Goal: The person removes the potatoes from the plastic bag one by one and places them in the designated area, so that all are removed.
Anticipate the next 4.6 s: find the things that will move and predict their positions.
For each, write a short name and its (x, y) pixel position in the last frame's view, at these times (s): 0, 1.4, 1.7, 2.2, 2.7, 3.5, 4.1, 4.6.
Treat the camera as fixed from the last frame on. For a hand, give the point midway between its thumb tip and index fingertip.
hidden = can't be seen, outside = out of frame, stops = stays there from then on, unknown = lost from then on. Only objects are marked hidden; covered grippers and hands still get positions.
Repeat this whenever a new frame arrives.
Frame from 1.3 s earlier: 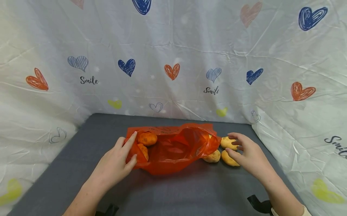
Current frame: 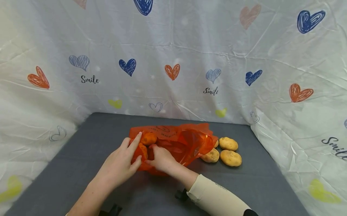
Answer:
yellow potato with a grey patch: (142, 152) (143, 151) (148, 153) (161, 153) (174, 152) (209, 173) (211, 172) (210, 170)
right hand: (146, 155) (144, 153) (151, 153) (165, 153) (180, 153) (216, 173) (216, 172) (215, 170)

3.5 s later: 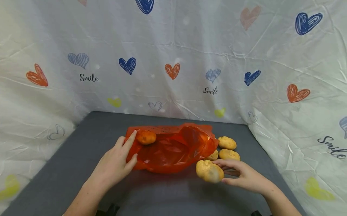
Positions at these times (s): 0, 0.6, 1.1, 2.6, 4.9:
yellow potato with a grey patch: (209, 171) (211, 170) (210, 169) (216, 167) (216, 167)
yellow potato: (146, 137) (146, 137) (146, 137) (146, 137) (151, 147)
right hand: (216, 171) (215, 171) (214, 169) (172, 155) (152, 150)

